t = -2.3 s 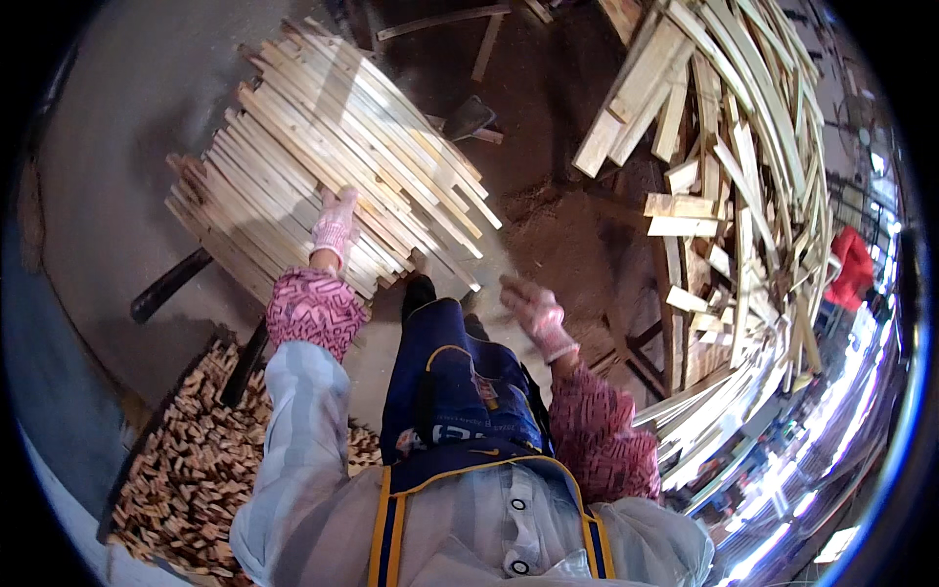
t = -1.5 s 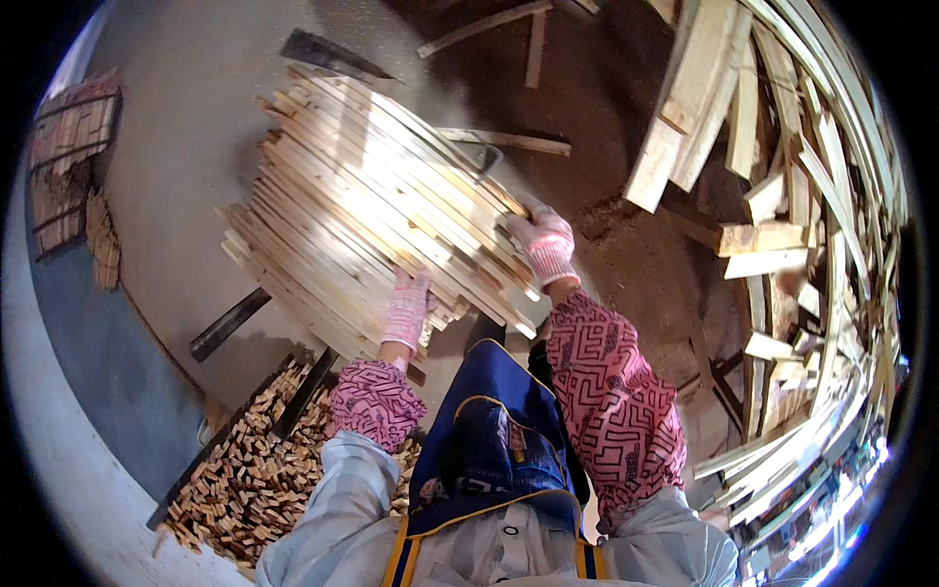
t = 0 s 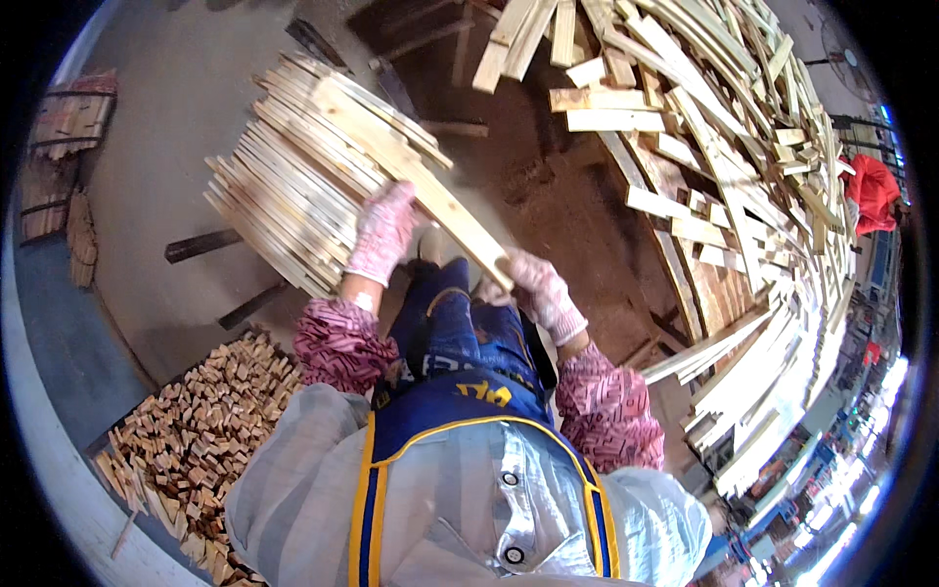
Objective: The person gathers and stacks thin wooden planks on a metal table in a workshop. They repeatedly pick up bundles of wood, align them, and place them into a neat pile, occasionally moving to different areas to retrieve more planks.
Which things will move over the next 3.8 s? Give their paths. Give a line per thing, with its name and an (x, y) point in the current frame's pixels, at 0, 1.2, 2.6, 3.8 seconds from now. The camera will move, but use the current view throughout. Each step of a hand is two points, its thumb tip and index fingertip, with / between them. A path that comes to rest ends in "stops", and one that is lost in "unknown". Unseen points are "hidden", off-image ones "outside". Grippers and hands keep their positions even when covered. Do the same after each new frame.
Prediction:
wide pale wooden plank: (411, 176) (653, 498) (778, 392) (692, 518)
pair of thin wooden planks: hidden (787, 453) (800, 420) (699, 549)
left hand: (416, 185)/(417, 180) (632, 470)/(642, 443) (715, 389)/(724, 370) (677, 527)/(677, 521)
right hand: (509, 268)/(496, 265) (601, 501)/(593, 501) (748, 412)/(755, 417) (643, 520)/(643, 522)

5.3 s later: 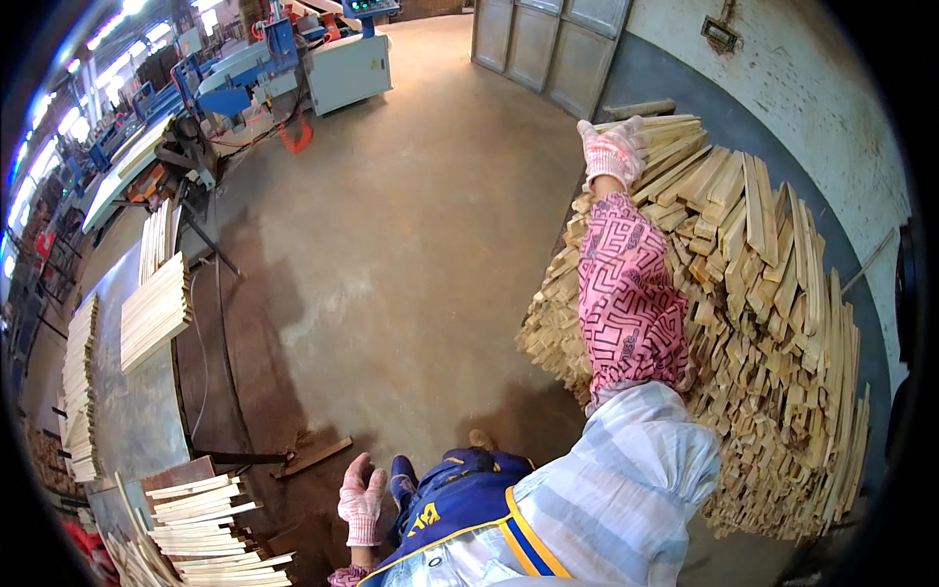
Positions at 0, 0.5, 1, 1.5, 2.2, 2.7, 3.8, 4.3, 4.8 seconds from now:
large bundle of pale wooden slats: (205, 534) (205, 534) (205, 534) (205, 534) (205, 534) (207, 532) (102, 530) (143, 512) (214, 522)
left hand: (383, 474)/(365, 456) (454, 448)/(436, 427) (437, 451)/(420, 431) (332, 520)/(314, 512) (267, 583)/outside (237, 567)/(244, 579) (138, 580)/(136, 584) (209, 580)/(205, 581) (259, 583)/(244, 568)
right hand: (586, 125)/(642, 119) (599, 122)/(634, 111) (560, 133)/(559, 140) (337, 473)/(333, 468) (193, 464)/(187, 455) (199, 487)/(190, 466) (97, 473)/(95, 470) (144, 469)/(142, 466) (212, 455)/(201, 467)

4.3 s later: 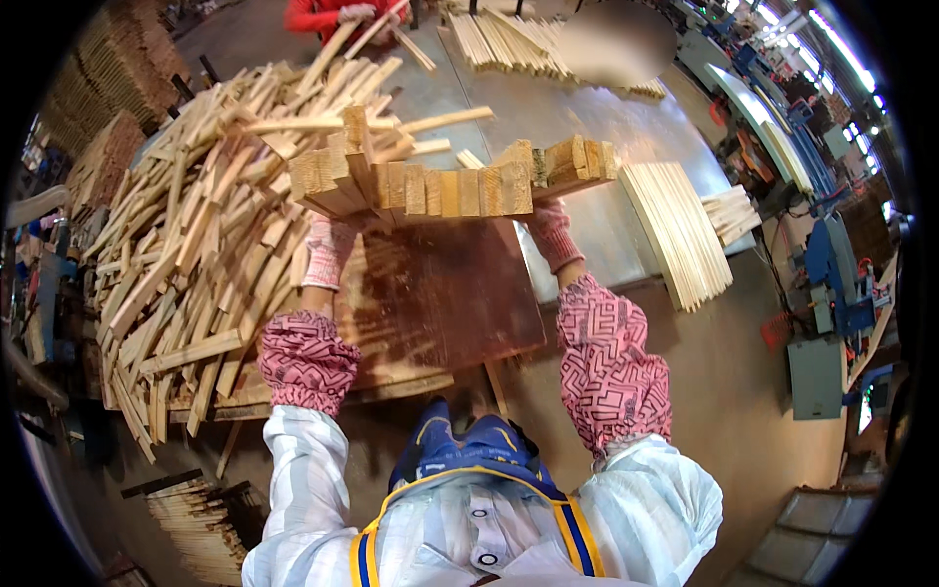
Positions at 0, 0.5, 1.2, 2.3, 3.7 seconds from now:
large bundle of pale wooden slats: (448, 188) (443, 320) stops
small bunch of narrow wooden strips: (308, 344) (308, 344) (308, 344) (308, 344) (303, 380)
flat knotted wooden plank: hidden hidden (376, 329) (399, 306) (365, 433)
left hand: (339, 248)/(335, 233) (347, 346)/(368, 323) (370, 372)/(365, 363) (435, 401)/(425, 367) (315, 447)/(312, 425)
right hand: (519, 217)/(519, 206) (527, 317)/(510, 293) (529, 408)/(521, 408) (451, 377)/(451, 359) (464, 475)/(441, 442)

